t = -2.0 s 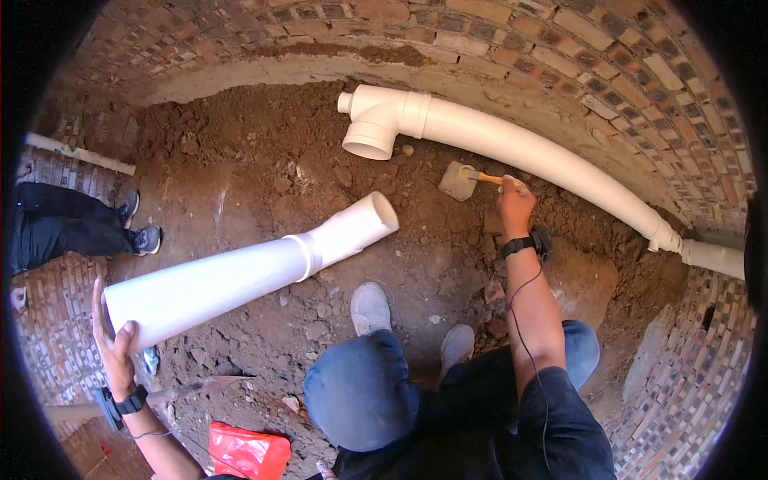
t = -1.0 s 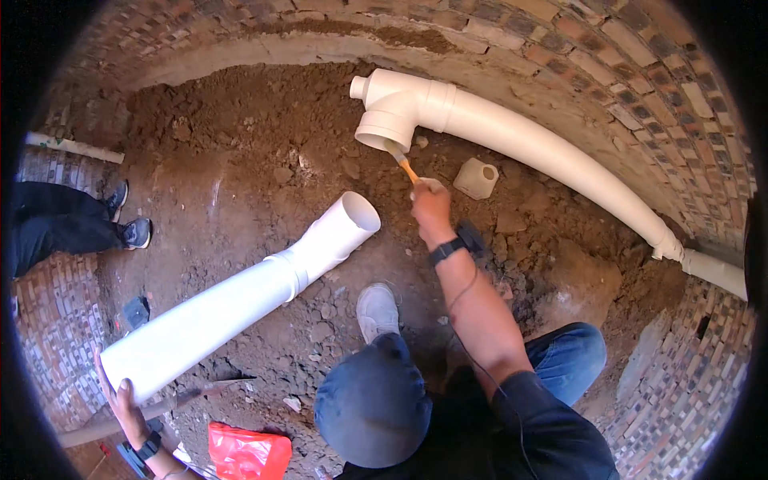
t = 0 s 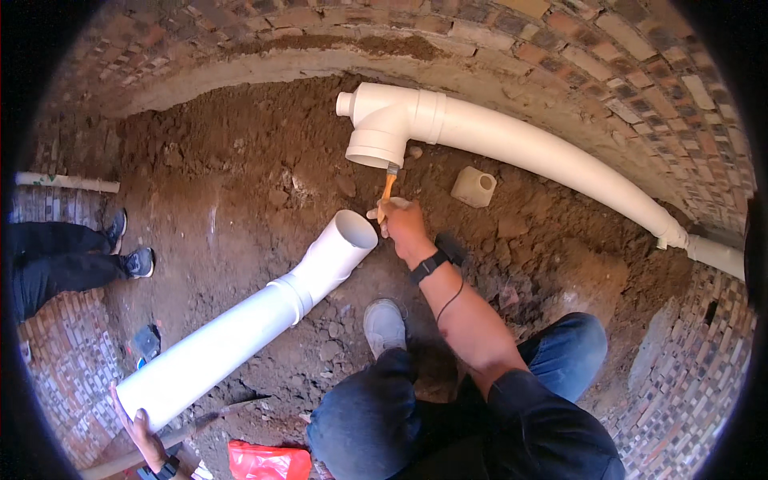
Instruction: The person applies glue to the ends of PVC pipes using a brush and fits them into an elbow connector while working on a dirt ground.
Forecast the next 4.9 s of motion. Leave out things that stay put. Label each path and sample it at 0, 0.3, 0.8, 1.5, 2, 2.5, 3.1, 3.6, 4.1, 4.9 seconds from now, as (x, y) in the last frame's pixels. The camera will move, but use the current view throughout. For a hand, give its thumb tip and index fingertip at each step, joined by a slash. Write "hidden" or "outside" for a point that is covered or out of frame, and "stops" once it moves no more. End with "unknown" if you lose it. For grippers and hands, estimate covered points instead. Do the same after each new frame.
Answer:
orange-handled glue brush: (389, 186) (361, 179) (388, 187) (399, 189) (516, 185) (511, 194) (506, 204) (399, 195) (370, 179) (392, 191)
left hand: (136, 409)/(118, 385) (135, 408)/(115, 384) (133, 403)/(112, 376) (133, 399)/(114, 372) (129, 395)/(111, 368) (133, 402)/(112, 373) (129, 398)/(109, 369) (130, 398)/(109, 371) (129, 402)/(111, 376) (126, 393)/(110, 371)
right hand: (381, 199)/(376, 204) (362, 194)/(362, 202) (382, 203)/(377, 214) (397, 208)/(396, 215) (529, 185)/(535, 184) (487, 185)/(495, 184) (519, 217)/(516, 223) (408, 212)/(405, 217) (373, 194)/(370, 207) (400, 202)/(391, 211)

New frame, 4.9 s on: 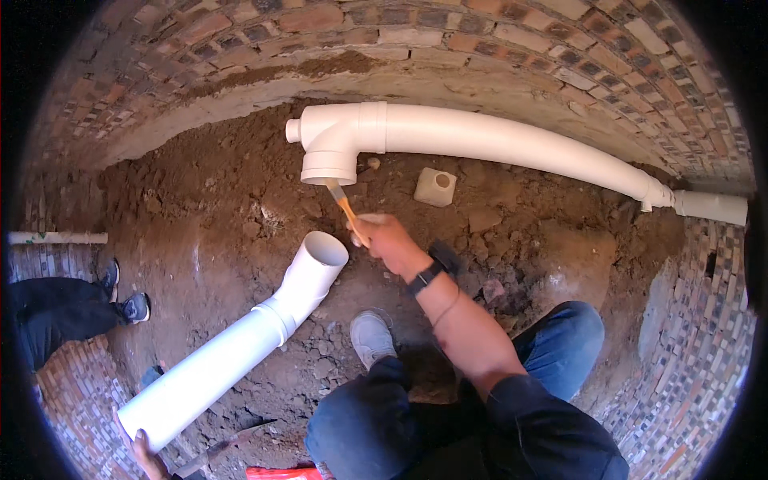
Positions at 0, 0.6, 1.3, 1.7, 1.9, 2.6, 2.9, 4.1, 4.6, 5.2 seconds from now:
white PVC pipe with elbow: (236, 348) (235, 351) (238, 382) (244, 401) (256, 396) (263, 386) (257, 382) (221, 333) (222, 323) (237, 341)
orange-handled glue brush: (346, 208) (455, 179) (446, 179) stops
left hand: (137, 429)/(120, 410) (138, 433)/(117, 408) (176, 469)/(131, 434) outside/(151, 455) (185, 472)/(161, 438) outside/(183, 456) outside/(175, 473) unknown
right hand: (358, 216)/(352, 226) (467, 181)/(475, 183) (310, 370)/(288, 322) (276, 439)/(214, 404) (272, 429)/(205, 400) (326, 272)/(327, 258) (328, 251)/(322, 237) (331, 212)/(322, 222) (333, 205)/(328, 216) (338, 223)/(326, 220)

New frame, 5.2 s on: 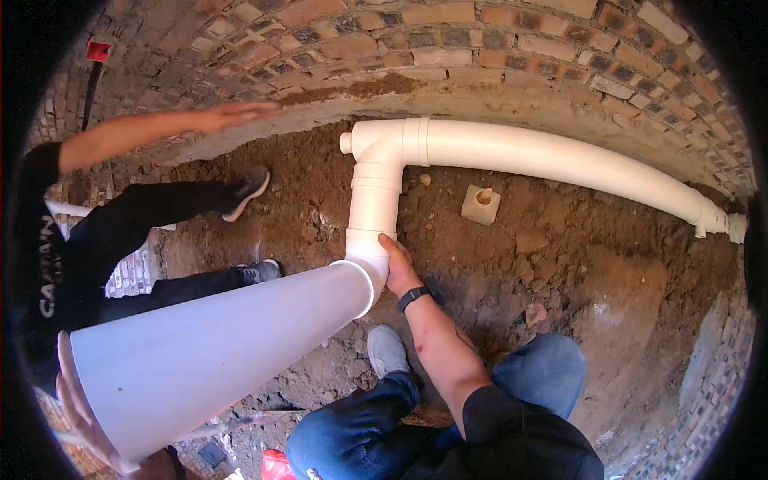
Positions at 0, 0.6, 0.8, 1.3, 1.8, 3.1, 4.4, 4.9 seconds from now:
white PVC pipe with elbow: (264, 319) (254, 329) (250, 323) (254, 301) (249, 292) (244, 315) (226, 303) (242, 282)
left hand: (111, 399)/(69, 331) (95, 406)/(68, 350) (82, 405)/(72, 362) (80, 373)/(83, 342) (80, 340)/(86, 314) (83, 389)/(46, 315) (223, 389)/(179, 273) (214, 370)/(213, 266)
right hand: (382, 232)/(373, 229) (382, 235)/(364, 237) (382, 233)/(366, 233) (377, 228)/(369, 228) (371, 226)/(369, 225) (384, 221)/(367, 221) (96, 437)/(72, 269) (83, 395)/(89, 246)

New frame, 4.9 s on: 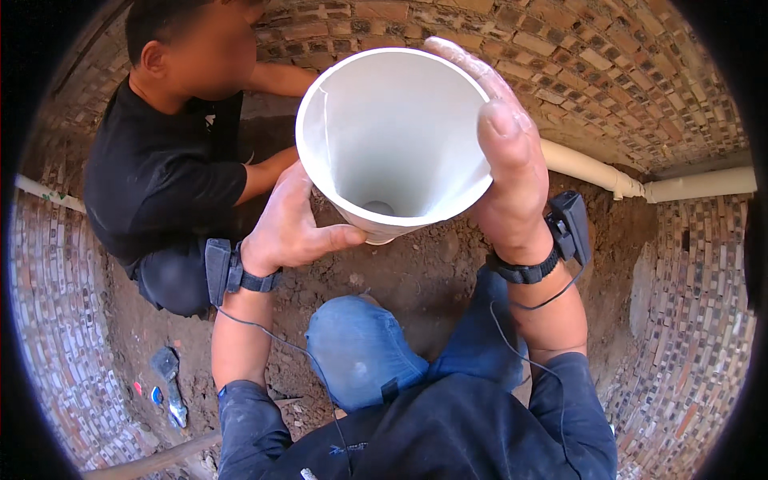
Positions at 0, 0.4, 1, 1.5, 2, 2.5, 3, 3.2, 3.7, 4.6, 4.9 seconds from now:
white PVC pipe with elbow: (390, 162) (325, 203) stops
orange-handled glue brush: (463, 167) (463, 167) (463, 167) (481, 173) hidden hidden hidden hidden hidden hidden hidden
square plastic glue bottle: (454, 177) (454, 177) (454, 177) (470, 182) (582, 248) stops
left hand: (368, 235)/(350, 153) (330, 271)/(325, 252) (349, 325)/(359, 316) (362, 319)/(364, 312) (372, 294)/(377, 290) (371, 294)/(380, 288) (349, 285)/(359, 279) (370, 277)/(358, 266) (209, 184)/(223, 118) outside (231, 402)/(221, 352)
right hand: (491, 101)/(437, 48) (549, 167)/(541, 157) (457, 197)/(468, 163) (464, 195)/(472, 175) (573, 253)/(585, 245) (563, 250)/(578, 249) (553, 274)/(550, 275) (579, 236)/(575, 233) (583, 144)/(575, 123) (629, 336)/(622, 335) (585, 336)/(573, 321)

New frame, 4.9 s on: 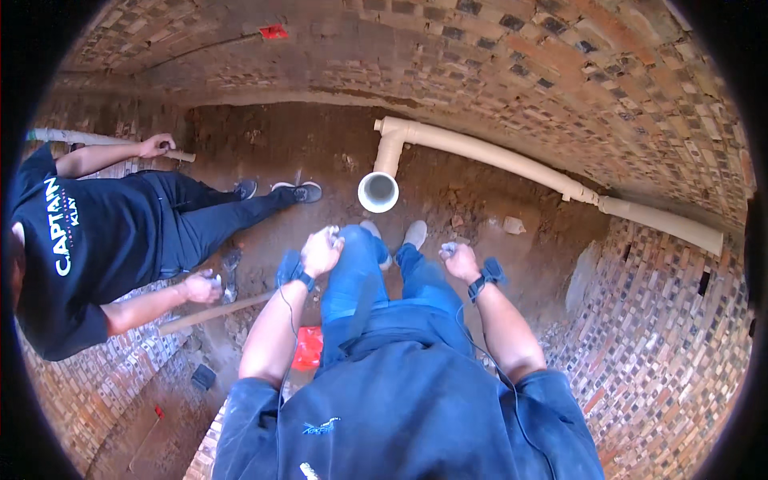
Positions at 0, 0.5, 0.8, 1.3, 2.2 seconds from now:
left hand: (341, 237)/(335, 229) (366, 199)/(352, 193) (368, 199)/(363, 201) (366, 203)/(365, 204) (365, 200)/(364, 198)
right hand: (441, 251)/(444, 247) (389, 204)/(402, 203) (395, 212)/(401, 217) (395, 213)/(399, 217) (393, 212)/(394, 215)

